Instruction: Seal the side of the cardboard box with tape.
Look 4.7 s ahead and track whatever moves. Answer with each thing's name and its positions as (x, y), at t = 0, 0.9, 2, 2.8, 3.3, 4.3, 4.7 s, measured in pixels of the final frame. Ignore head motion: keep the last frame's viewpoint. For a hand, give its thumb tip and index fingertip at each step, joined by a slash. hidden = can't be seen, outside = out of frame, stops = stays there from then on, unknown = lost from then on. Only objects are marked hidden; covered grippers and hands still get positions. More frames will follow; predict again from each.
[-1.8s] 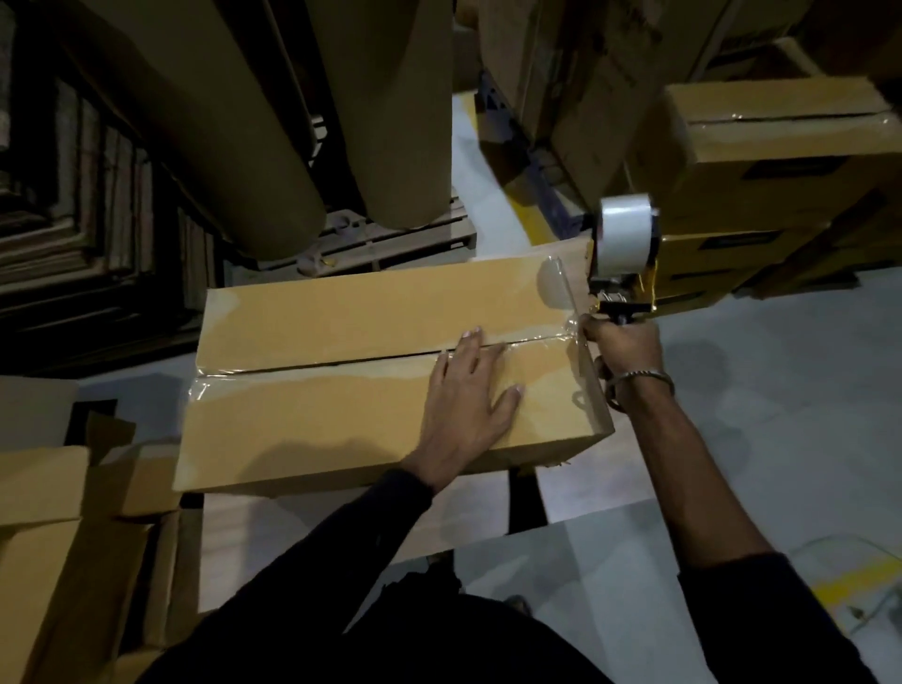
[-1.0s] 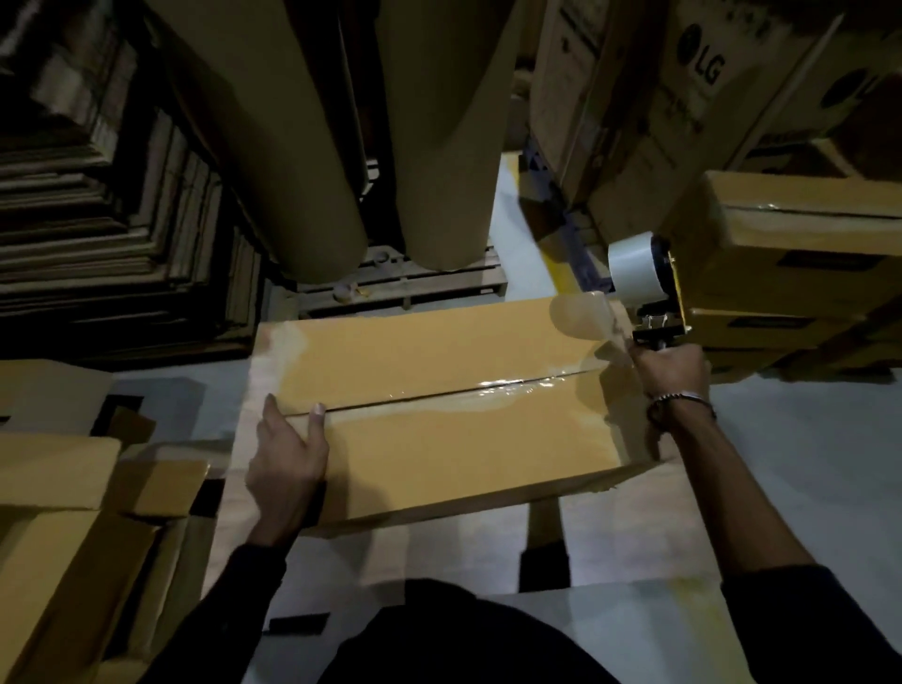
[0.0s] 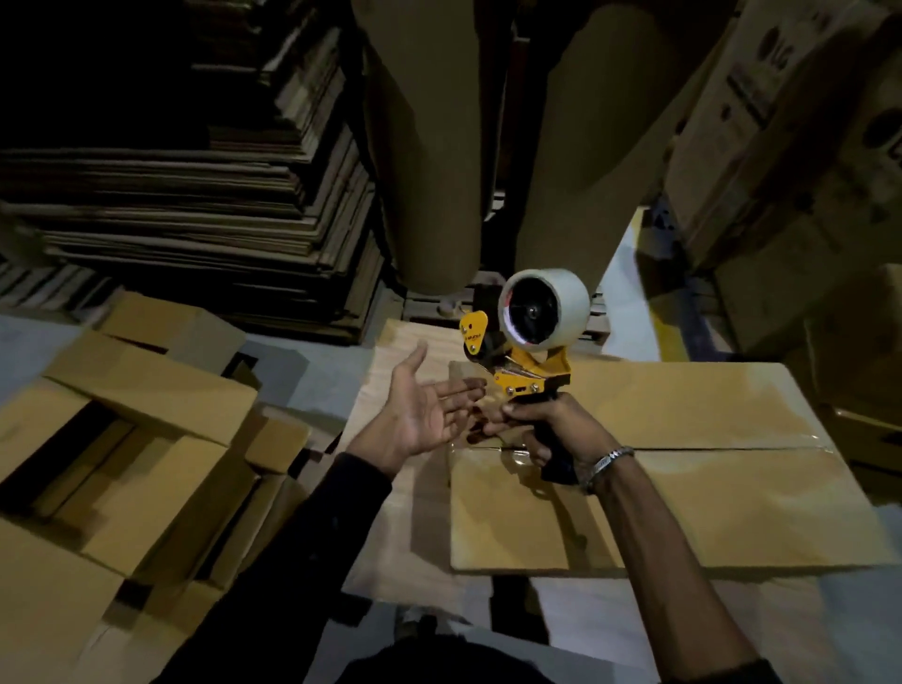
yellow tape dispenser: (527, 348) (479, 354) (469, 357) (474, 386) (476, 405) (483, 483) (483, 509)
left hand: (434, 348)/(485, 391) (443, 362)/(452, 366) (449, 383)/(458, 374) (444, 355)/(464, 376) (454, 368)/(453, 397) (470, 400)/(472, 366) (471, 447)/(463, 371)
right hand: (505, 409)/(498, 420) (452, 405)/(448, 410) (446, 415)/(444, 427) (447, 431)/(446, 456) (447, 452)/(447, 479) (448, 548)/(449, 584) (447, 582)/(443, 622)

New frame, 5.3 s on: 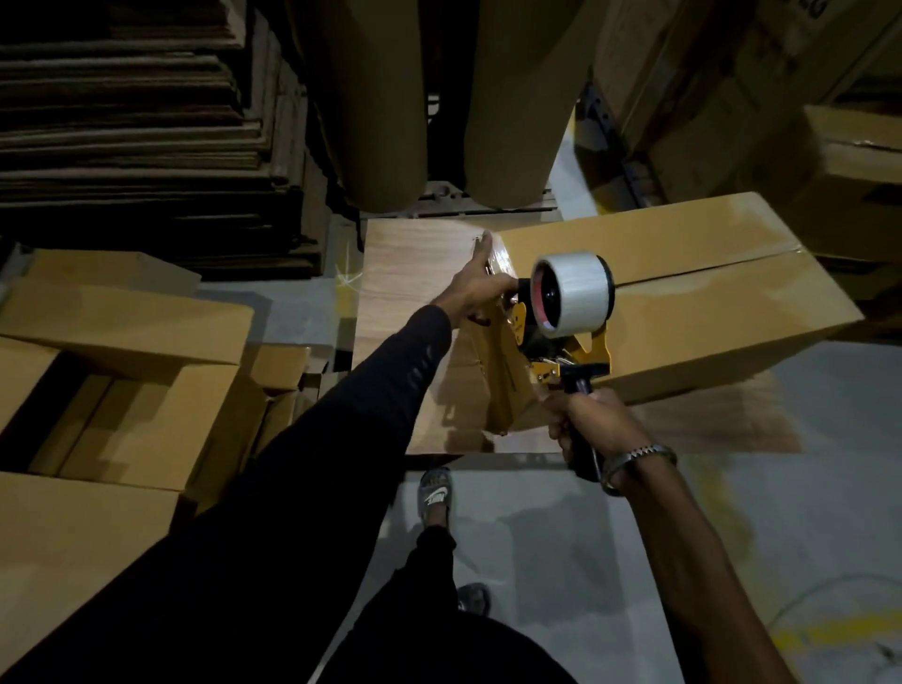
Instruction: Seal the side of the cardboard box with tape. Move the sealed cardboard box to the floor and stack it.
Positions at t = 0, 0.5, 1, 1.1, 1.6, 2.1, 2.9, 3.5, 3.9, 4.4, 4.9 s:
yellow tape dispenser: (564, 331) (589, 404) (587, 422) (590, 423) (577, 445) (609, 475) (704, 424) (653, 381) (434, 303) (417, 334) (431, 332)
left hand: (526, 285)/(483, 233) (530, 325)/(493, 251) (544, 366)/(508, 286) (546, 368)/(508, 287) (547, 364)/(503, 288) (550, 378)/(523, 329) (541, 277)/(498, 264) (525, 350)/(508, 310) (386, 375)/(359, 339) (369, 378)/(357, 350) (427, 261)/(435, 257)
right hand: (541, 399)/(549, 416) (562, 474)/(569, 500) (555, 488)/(566, 526) (555, 490)/(565, 526) (540, 522)/(549, 530) (566, 536)/(588, 562) (644, 481)/(665, 514) (611, 444)/(625, 472) (432, 366)/(453, 373) (411, 369)/(440, 364) (460, 246)/(464, 257)

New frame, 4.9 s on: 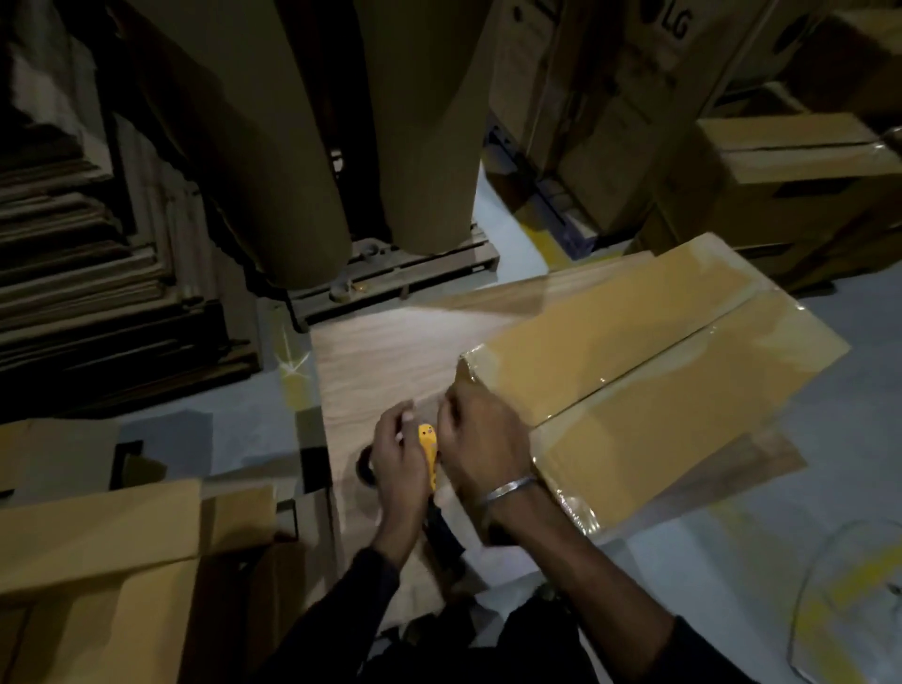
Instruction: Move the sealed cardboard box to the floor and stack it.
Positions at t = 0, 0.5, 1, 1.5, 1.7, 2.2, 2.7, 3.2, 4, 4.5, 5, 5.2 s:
taped cardboard box: (648, 367) (652, 353) (666, 349) (621, 368) (607, 375) (611, 378) (613, 372) (676, 420) outside (877, 363) (737, 390) (720, 398)
left hand: (410, 411)/(415, 399) (504, 373)/(470, 367) (560, 454)/(510, 451) (586, 387)/(549, 356) (592, 371)/(549, 349) (588, 366)/(534, 363) (602, 388)/(527, 373) (660, 446)/(570, 447) outside/(877, 312) (880, 300)/(846, 265) (715, 338)/(718, 321) (708, 348)/(698, 332)
right hand: (449, 395)/(455, 404) (467, 352)/(466, 349) (509, 394)/(483, 368) (720, 281)/(723, 256) (714, 248)/(717, 229) (767, 269)/(747, 277) (804, 297)/(789, 328) outside outside outside (799, 446)/(798, 454) (764, 448)/(765, 453)

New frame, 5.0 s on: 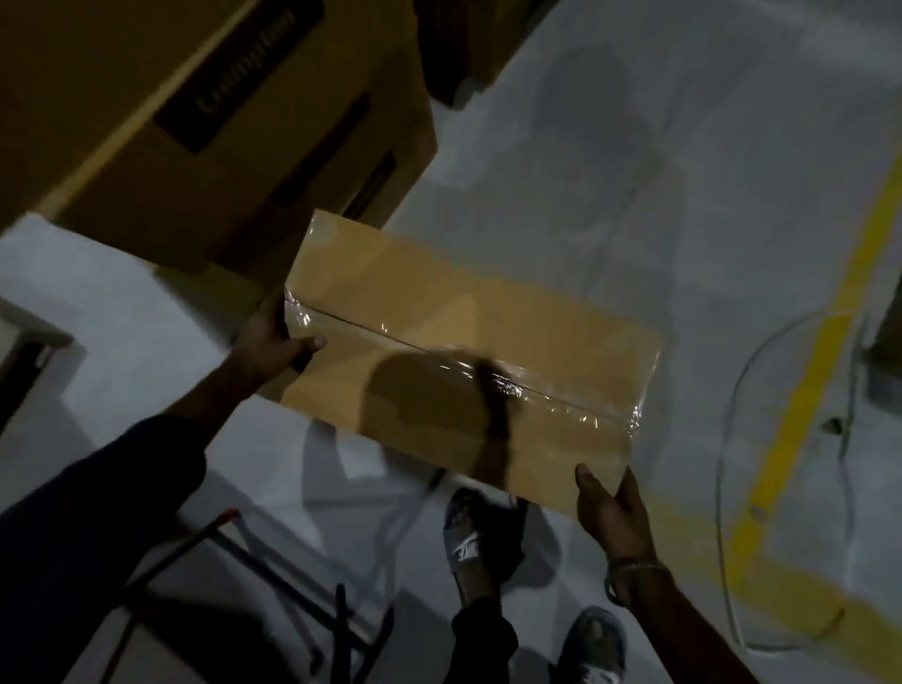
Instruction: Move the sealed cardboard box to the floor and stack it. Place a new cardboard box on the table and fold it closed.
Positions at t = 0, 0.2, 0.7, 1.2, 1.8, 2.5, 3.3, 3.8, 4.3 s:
taped cardboard box: (458, 369) (464, 362) (445, 363) (450, 396) stops
left hand: (326, 340)/(312, 293) (363, 330)/(345, 293) (412, 413)/(394, 370) unknown
right hand: (579, 470)/(592, 464) (547, 456)/(557, 450) (513, 468)/(544, 485) outside unknown

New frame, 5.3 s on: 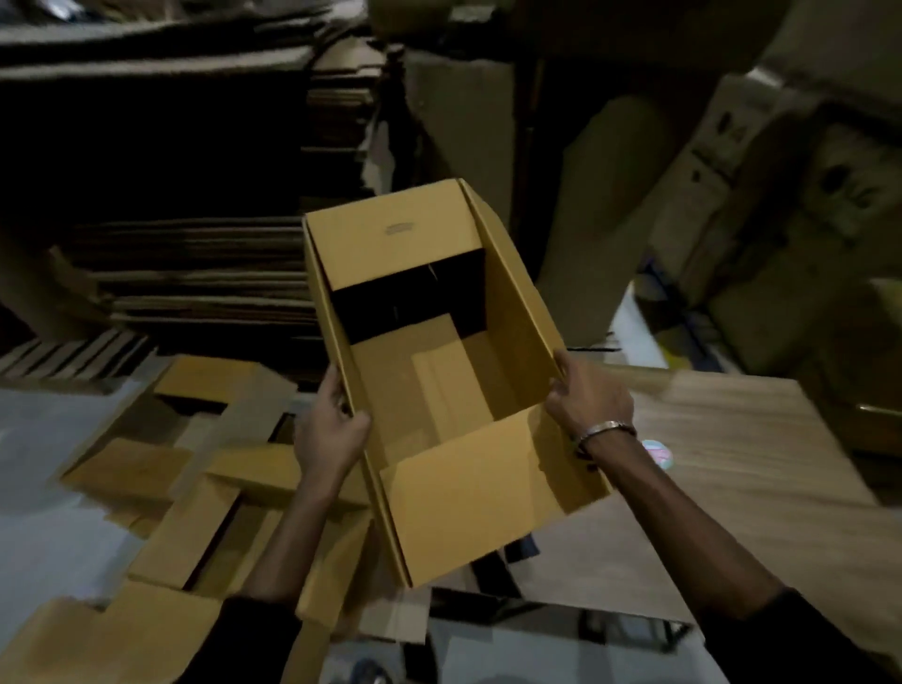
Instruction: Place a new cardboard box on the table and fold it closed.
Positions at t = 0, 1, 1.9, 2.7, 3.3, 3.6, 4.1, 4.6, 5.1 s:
yellow tape dispenser: (517, 461) (517, 461) (517, 461) (517, 461) (517, 461) (517, 461) (517, 461) (517, 466) (540, 429)
cardboard box with loose flaps: (444, 381) (693, 470) (721, 465) (762, 472) (724, 456) (720, 457) (697, 448) stops
left hand: (359, 411)/(335, 354) (657, 441)/(611, 422) (650, 457)/(637, 443) (766, 544)/(742, 519) (761, 533)/(694, 495) (746, 542)/(672, 498) (575, 544)/(530, 528) (485, 553)/(465, 549) (492, 463)/(518, 480)
right hand: (549, 382)/(548, 361) (828, 512)/(830, 496) (754, 530)/(736, 501) outside (807, 537)/(797, 514) (783, 537)/(783, 499) (613, 506)/(607, 492) (507, 510)/(533, 503) (556, 478)/(557, 477)

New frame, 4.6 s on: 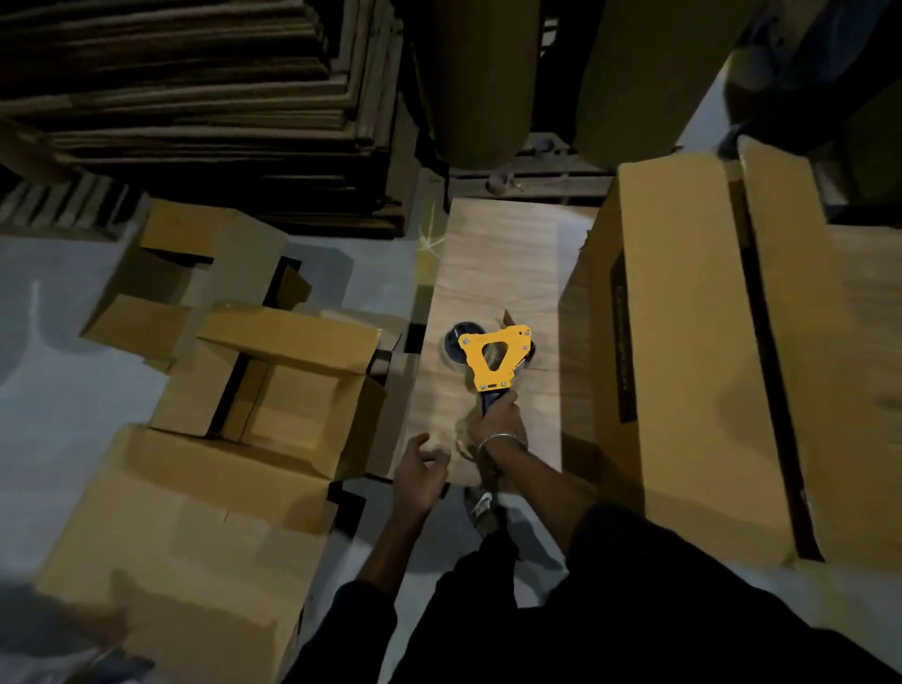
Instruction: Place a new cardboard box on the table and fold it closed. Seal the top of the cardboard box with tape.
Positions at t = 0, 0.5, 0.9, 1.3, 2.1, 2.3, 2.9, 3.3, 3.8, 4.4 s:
yellow tape dispenser: (495, 357) (507, 334) (643, 339) (723, 364) (860, 145) (815, 127) (762, 144) (776, 134) (792, 171) (787, 179)
left hand: (448, 451)/(431, 441) (455, 364)/(487, 382) (554, 341)/(572, 375) (601, 396)/(616, 388) (753, 137)/(766, 114) (722, 132)/(739, 116) (692, 157)/(702, 148) (693, 155)/(704, 159) (711, 162)/(712, 160) (717, 171)/(725, 161)
right hand: (477, 406)/(512, 395) (521, 395)/(521, 396) (668, 434)/(642, 426) (760, 468)/(725, 455) (795, 222)/(794, 227) (757, 203)/(762, 208) (719, 210)/(724, 213) (733, 204)/(735, 213) (750, 248)/(752, 258) (745, 254)/(744, 266)

